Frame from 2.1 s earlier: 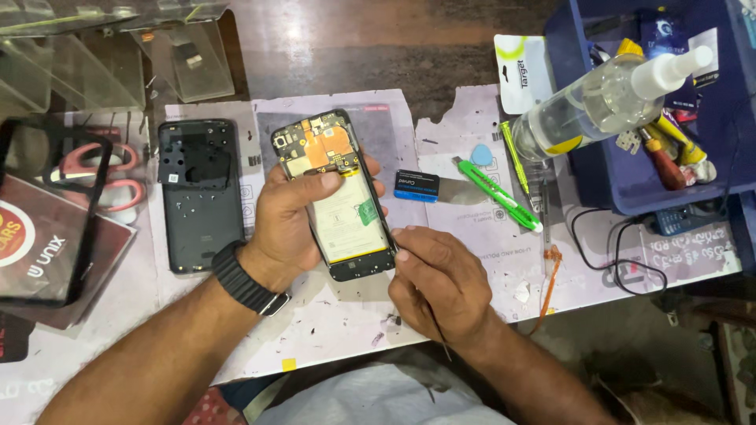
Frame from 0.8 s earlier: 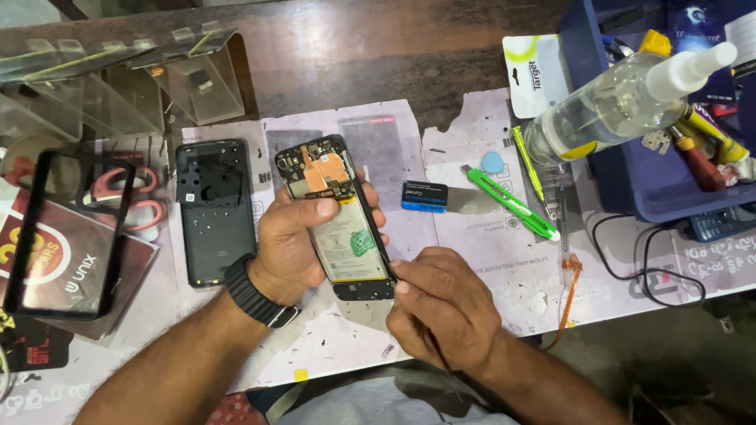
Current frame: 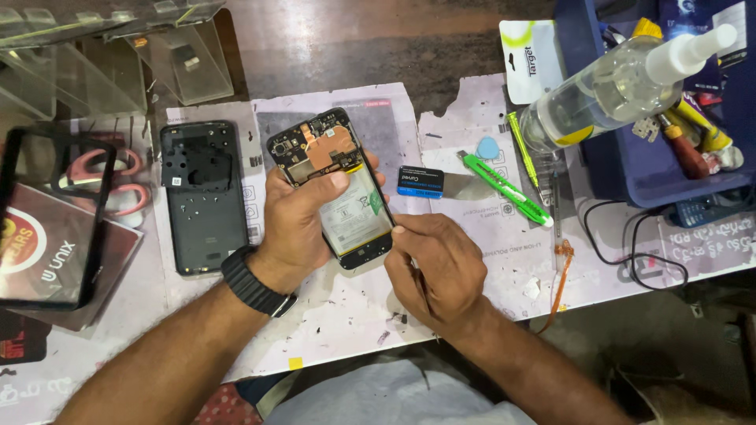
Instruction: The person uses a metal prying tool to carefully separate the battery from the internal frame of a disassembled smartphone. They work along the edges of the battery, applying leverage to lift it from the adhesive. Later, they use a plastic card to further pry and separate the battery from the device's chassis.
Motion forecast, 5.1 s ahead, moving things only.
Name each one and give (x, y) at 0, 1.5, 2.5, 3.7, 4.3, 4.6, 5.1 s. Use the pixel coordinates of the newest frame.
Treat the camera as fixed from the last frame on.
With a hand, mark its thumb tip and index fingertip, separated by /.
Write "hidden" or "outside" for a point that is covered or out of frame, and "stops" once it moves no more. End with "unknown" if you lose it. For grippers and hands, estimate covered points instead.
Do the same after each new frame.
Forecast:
flat metal prying tool: (415, 270) (439, 274) (445, 261) (459, 245) (459, 241) (460, 232) (457, 233)
right hand: (396, 239)/(401, 232) (406, 239)/(415, 234) (408, 236)/(411, 229) (415, 235)/(420, 228) (416, 235)/(418, 226) (421, 236)/(424, 229) (420, 238)/(426, 232)

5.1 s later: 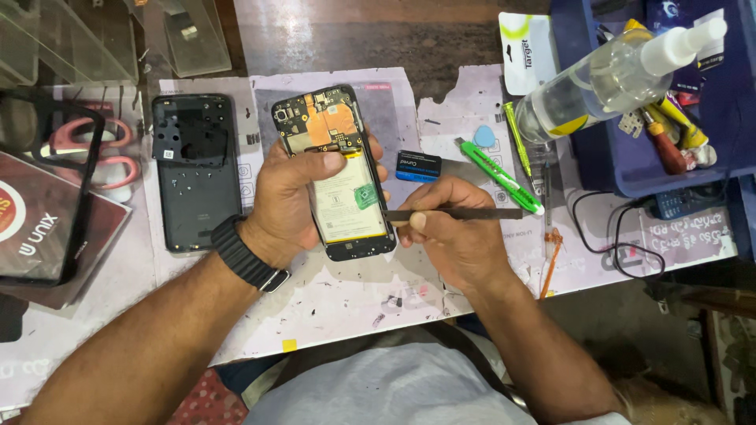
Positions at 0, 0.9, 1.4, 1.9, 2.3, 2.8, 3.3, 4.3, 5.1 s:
flat metal prying tool: (454, 215) (451, 214) (460, 221) (466, 211) (457, 185) (437, 210) (418, 267) (418, 267) (464, 263)
left hand: (338, 160)/(362, 130) (340, 166)/(366, 138) (347, 165)/(366, 134) (354, 167)/(367, 132) (352, 169)/(367, 140) (344, 163)/(356, 131) (340, 164)/(356, 134) (337, 163)/(354, 131) (332, 165)/(347, 127)
right hand: (418, 218)/(425, 212) (418, 223)/(425, 218) (411, 219)/(416, 207) (407, 212)/(423, 205) (404, 208)/(419, 196) (431, 194)/(434, 190) (431, 183)/(419, 151) (406, 262)/(415, 216) (464, 256)/(461, 210)

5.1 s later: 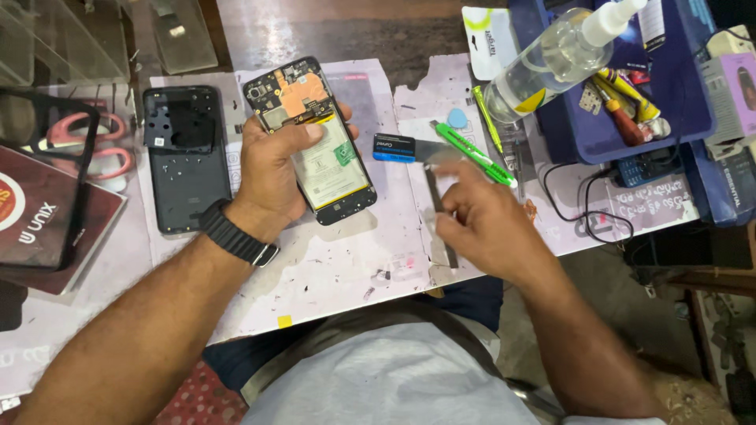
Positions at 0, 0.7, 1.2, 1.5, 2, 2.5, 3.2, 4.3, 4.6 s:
flat metal prying tool: (441, 216) (384, 223) (392, 240) (399, 249) (428, 172) (434, 163) (429, 166) (412, 200) (408, 203)
right hand: (443, 221)/(438, 180) (392, 236)/(401, 201) (414, 240)/(390, 230) (419, 252)/(417, 247) (431, 175)/(419, 156) (410, 163)/(421, 167) (401, 172)/(406, 160) (395, 194)/(396, 179) (392, 192)/(393, 179)

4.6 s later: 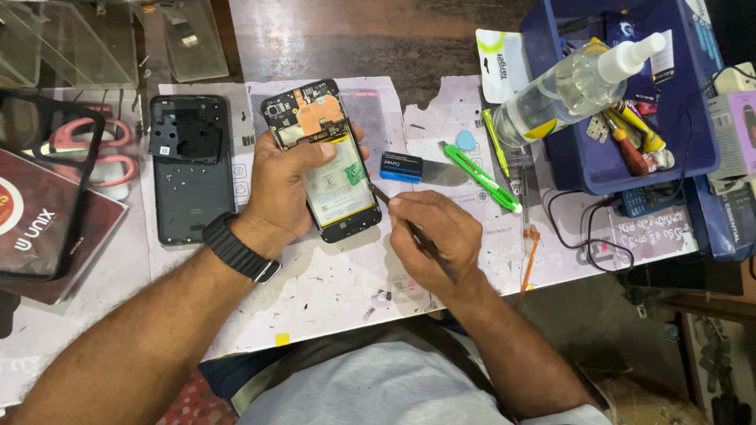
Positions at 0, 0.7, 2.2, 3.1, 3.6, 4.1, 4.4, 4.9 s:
opened smartphone with exposed battery: (321, 161) (320, 160) (354, 169) (361, 153) (355, 151) (353, 146) stops
flat metal prying tool: (415, 233) (427, 217) (469, 206) (456, 214) (450, 207) (451, 201) stops
left hand: (329, 151)/(342, 123) (327, 149)/(344, 123) (330, 120)/(326, 113) (368, 146)/(355, 107) (367, 188)/(325, 84) (382, 193)/(307, 77) (379, 198)/(302, 81) (378, 193)/(293, 84)
right hand: (396, 213)/(398, 201) (397, 205)/(394, 196) (428, 202)/(426, 196) (413, 208)/(418, 202) (407, 201)/(410, 197) (406, 197)/(412, 192) (400, 197)/(407, 191) (399, 195)/(405, 193)

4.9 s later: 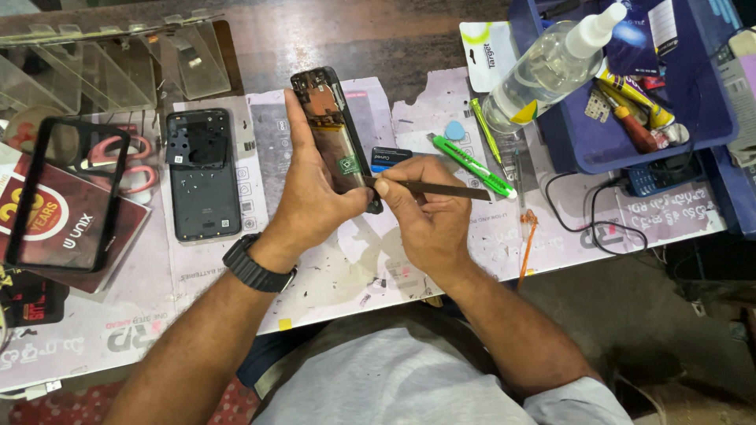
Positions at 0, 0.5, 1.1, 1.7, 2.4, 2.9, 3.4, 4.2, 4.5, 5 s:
flat metal prying tool: (428, 188) (422, 193) (425, 187) (421, 186) (420, 188) (418, 189) (415, 196) (422, 210) (420, 222) (414, 225)
right hand: (381, 185)/(387, 182) (375, 188)/(379, 184) (377, 184)/(383, 180) (374, 185)/(379, 184) (371, 187)/(376, 186) (369, 187)/(378, 185) (368, 187)/(374, 185) (384, 187)/(388, 180) (391, 197)/(391, 181) (384, 194)/(383, 184)

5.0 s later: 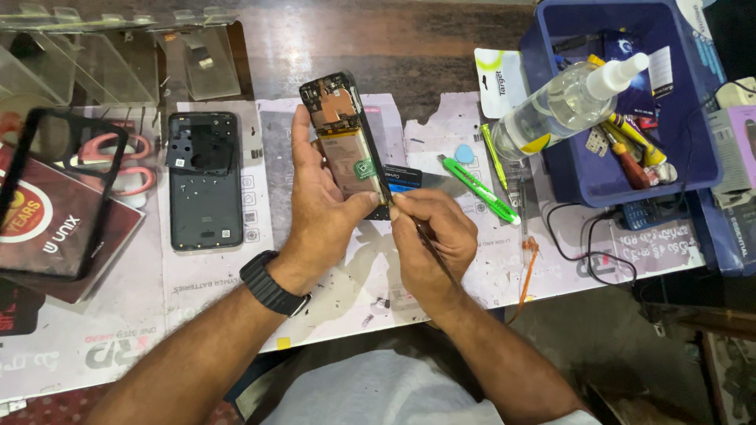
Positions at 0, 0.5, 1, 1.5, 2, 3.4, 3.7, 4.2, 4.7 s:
opened smartphone with exposed battery: (345, 145) (349, 144) (345, 147) (351, 148) (341, 150) (350, 145) (349, 145) (352, 145) (366, 155)
flat metal prying tool: (425, 243) (436, 224) (436, 218) (439, 218) (429, 229) (422, 231) (417, 247) (432, 232) (444, 210)
left hand: (371, 196)/(302, 106) (384, 202)/(305, 106) (376, 200)/(304, 104) (381, 206)/(307, 104) (374, 203)/(308, 104) (381, 201)/(308, 96) (375, 203)/(309, 98) (377, 205)/(306, 96) (374, 185)/(300, 81)
right hand: (396, 210)/(396, 200) (403, 204)/(405, 192) (402, 208)/(405, 197) (404, 214)/(404, 202) (392, 218)/(390, 213) (386, 216)/(385, 212) (386, 217)/(386, 211) (399, 211)/(398, 208) (407, 196)/(408, 189)

